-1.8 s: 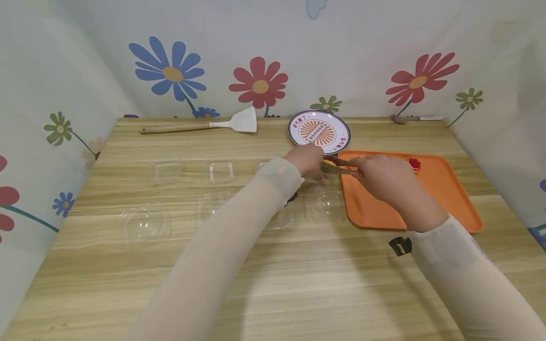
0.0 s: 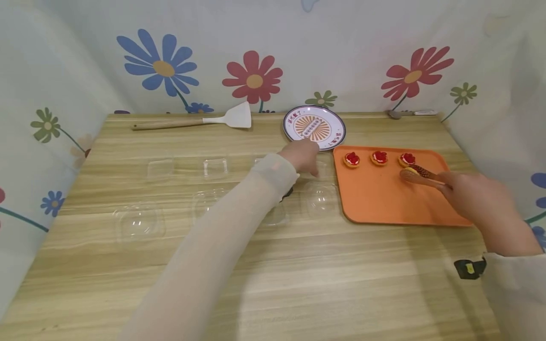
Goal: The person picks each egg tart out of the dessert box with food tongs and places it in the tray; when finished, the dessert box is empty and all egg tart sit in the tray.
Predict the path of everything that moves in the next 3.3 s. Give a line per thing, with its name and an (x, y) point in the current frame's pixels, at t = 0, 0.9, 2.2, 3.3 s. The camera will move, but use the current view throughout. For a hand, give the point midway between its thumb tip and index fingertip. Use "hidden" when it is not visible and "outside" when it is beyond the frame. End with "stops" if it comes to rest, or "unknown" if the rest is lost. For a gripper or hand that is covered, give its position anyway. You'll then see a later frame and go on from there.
wooden food tongs: (426, 177) (426, 181) (423, 177) (356, 236)
right hand: (426, 188) (429, 192) (423, 187) (362, 235)

